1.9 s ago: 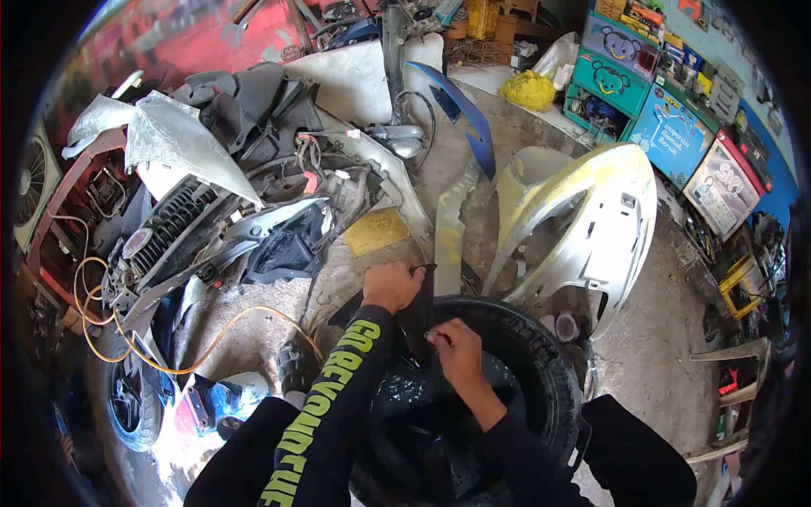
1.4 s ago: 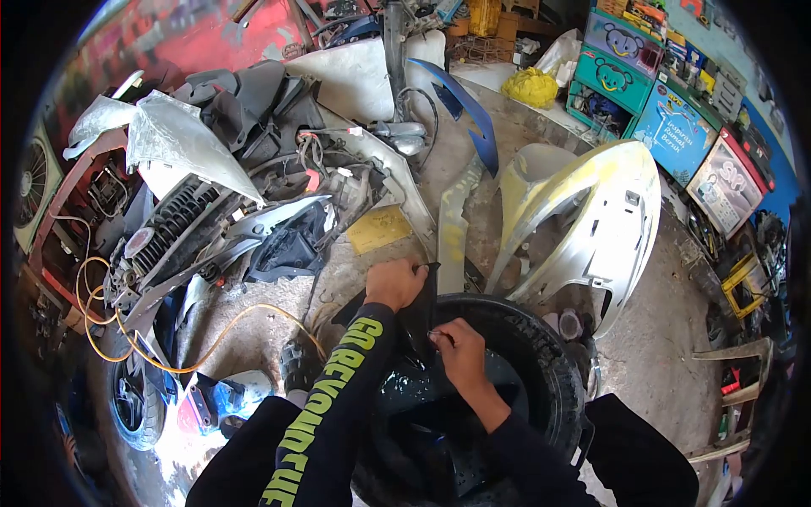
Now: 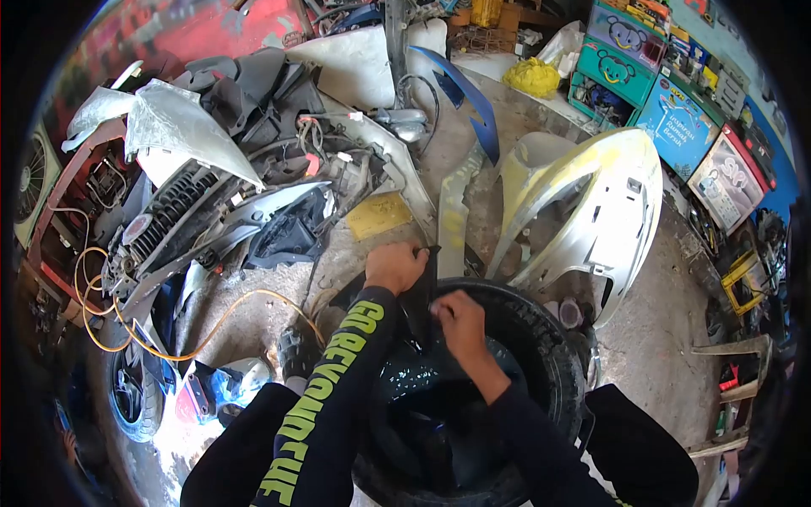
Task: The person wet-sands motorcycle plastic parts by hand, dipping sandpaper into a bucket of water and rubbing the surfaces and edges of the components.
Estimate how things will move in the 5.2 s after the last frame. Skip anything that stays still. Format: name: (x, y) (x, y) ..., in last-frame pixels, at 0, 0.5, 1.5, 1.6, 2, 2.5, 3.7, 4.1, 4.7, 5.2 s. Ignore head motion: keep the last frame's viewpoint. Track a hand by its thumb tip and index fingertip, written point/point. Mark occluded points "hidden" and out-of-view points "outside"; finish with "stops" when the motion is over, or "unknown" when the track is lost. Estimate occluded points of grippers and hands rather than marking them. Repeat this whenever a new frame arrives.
small folded piece of sandpaper: (436, 309) (434, 318) (433, 336) (436, 322) (439, 337) (440, 336) (440, 329) (439, 321) (436, 328) (436, 330)
right hand: (440, 311)/(439, 308) (439, 308)/(436, 306) (437, 333)/(436, 333) (439, 319)/(440, 319) (437, 328)/(444, 332) (436, 331)/(443, 335) (438, 327)/(442, 332) (438, 318)/(442, 323) (436, 325)/(438, 328) (435, 326)/(437, 330)

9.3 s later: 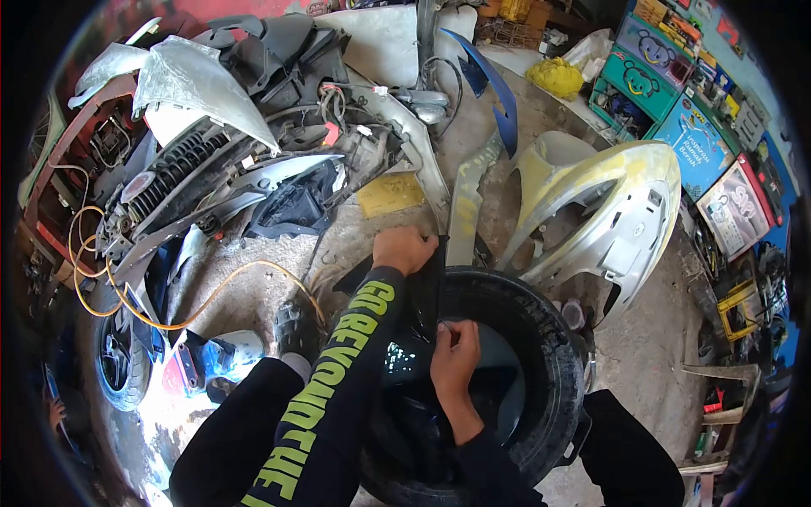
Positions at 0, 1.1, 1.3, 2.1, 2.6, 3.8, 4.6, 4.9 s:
small folded piece of sandpaper: (444, 327) (446, 317) (447, 337) (466, 325) (449, 314) (445, 316) (457, 353) (451, 342)
right hand: (444, 316)/(449, 321) (446, 314)/(449, 318) (449, 333)/(453, 336) (466, 319)/(468, 323) (454, 311)/(454, 317) (448, 318)/(450, 314) (457, 358)/(457, 352) (447, 344)/(449, 344)

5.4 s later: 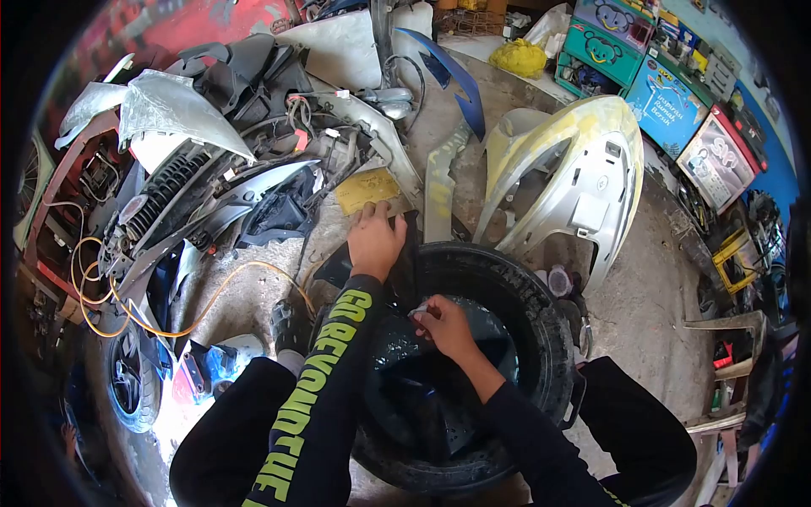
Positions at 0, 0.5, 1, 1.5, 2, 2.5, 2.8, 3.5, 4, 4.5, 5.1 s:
small folded piece of sandpaper: (418, 312) (426, 321) (431, 322) (431, 322) (429, 306) (433, 308) (433, 307) (437, 317) (455, 312) (475, 317) (466, 325)
left hand: (396, 214)/(384, 207) (403, 254)/(390, 223) (402, 309)/(362, 301) (401, 306)/(403, 308) (394, 301)/(404, 301) (392, 298)/(407, 297) (394, 298)/(409, 297) (393, 298)/(411, 294) (401, 299)/(412, 301) (406, 305)/(416, 303) (407, 306)/(417, 301)
right hand: (418, 311)/(419, 311) (425, 319)/(426, 319) (430, 321)/(433, 322) (428, 320)/(430, 320) (427, 304)/(432, 305) (425, 307)/(434, 311) (427, 305)/(435, 311) (431, 312)/(438, 320) (451, 307)/(454, 310) (473, 322)/(473, 313) (469, 328)/(468, 315)

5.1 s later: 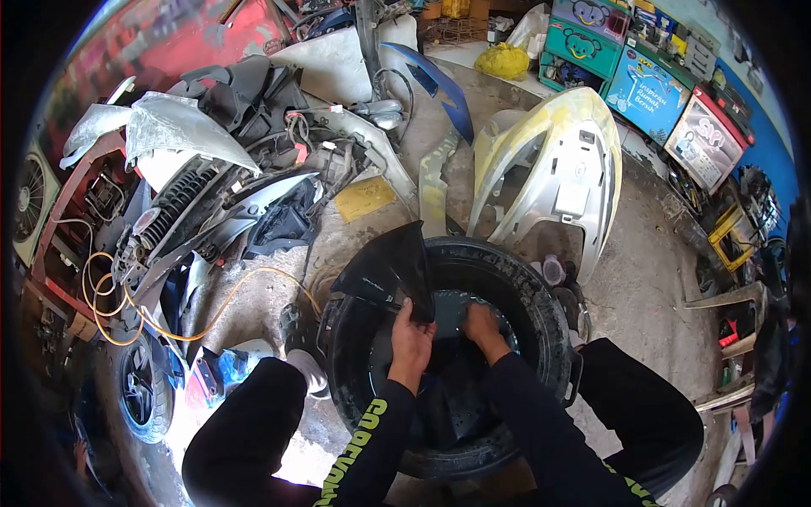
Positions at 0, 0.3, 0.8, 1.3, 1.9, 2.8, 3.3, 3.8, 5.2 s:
small folded piece of sandpaper: (465, 317) (464, 316) (462, 312) (445, 285) (424, 302) (425, 301) (429, 294) (428, 286) (431, 284)
left hand: (406, 297)/(415, 293) (406, 296)/(415, 294) (407, 298)/(414, 293) (406, 293)/(416, 294) (385, 277)/(407, 279) (385, 272)/(406, 277) (390, 274)/(409, 278) (394, 276)/(415, 282) (401, 273)/(419, 280)
right hand: (469, 320)/(467, 308) (467, 320)/(466, 309) (463, 316)/(462, 306) (444, 282)/(446, 281) (418, 295)/(429, 301) (419, 296)/(431, 303) (427, 287)/(436, 294) (426, 288)/(439, 292) (427, 282)/(444, 288)

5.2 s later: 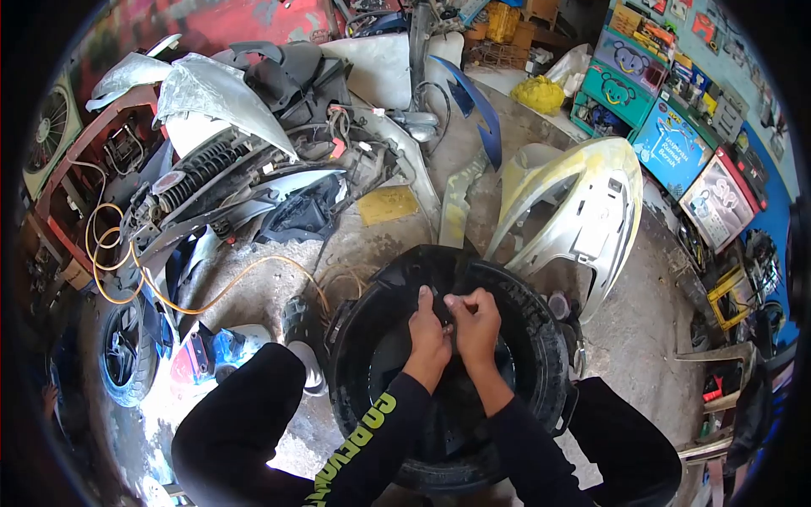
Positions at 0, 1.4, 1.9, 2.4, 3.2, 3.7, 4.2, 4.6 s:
small folded piece of sandpaper: (451, 300) (450, 298) (467, 315) (460, 321) (458, 315) (454, 317) (454, 321) (459, 304)
left hand: (422, 285)/(437, 295) (425, 289)/(439, 294) (428, 291)/(438, 296) (435, 314)/(426, 310) (429, 296)/(437, 297) stops
right hand: (448, 298)/(463, 306) (446, 296)/(460, 304) (466, 309)/(466, 313) (459, 319)/(456, 317) (456, 310)/(458, 320) (454, 309)/(460, 320) (452, 311)/(458, 322) (456, 305)/(460, 319)

